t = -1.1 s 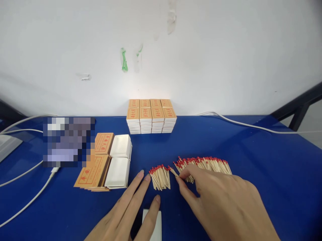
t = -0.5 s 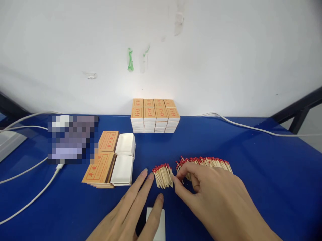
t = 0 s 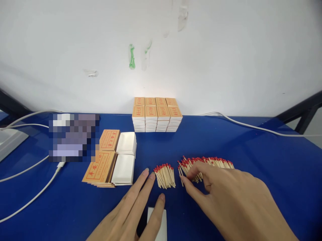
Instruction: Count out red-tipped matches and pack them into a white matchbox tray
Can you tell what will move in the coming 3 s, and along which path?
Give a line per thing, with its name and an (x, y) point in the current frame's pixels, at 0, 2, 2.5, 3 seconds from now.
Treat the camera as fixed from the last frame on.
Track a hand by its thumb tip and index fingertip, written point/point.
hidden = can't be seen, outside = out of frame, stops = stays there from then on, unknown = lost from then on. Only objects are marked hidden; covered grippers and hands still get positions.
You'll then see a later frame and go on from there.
left hand: (160, 240)/(163, 196) (156, 231)/(167, 201) unknown
right hand: (191, 175)/(193, 184) (188, 174)/(188, 182) (185, 174)/(186, 185) (197, 170)/(195, 182)

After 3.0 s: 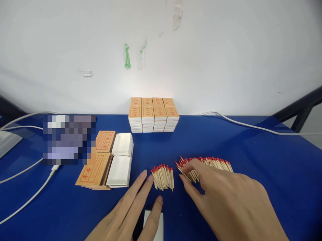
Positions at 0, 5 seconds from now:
right hand: (194, 171)/(192, 183) (181, 177)/(183, 187)

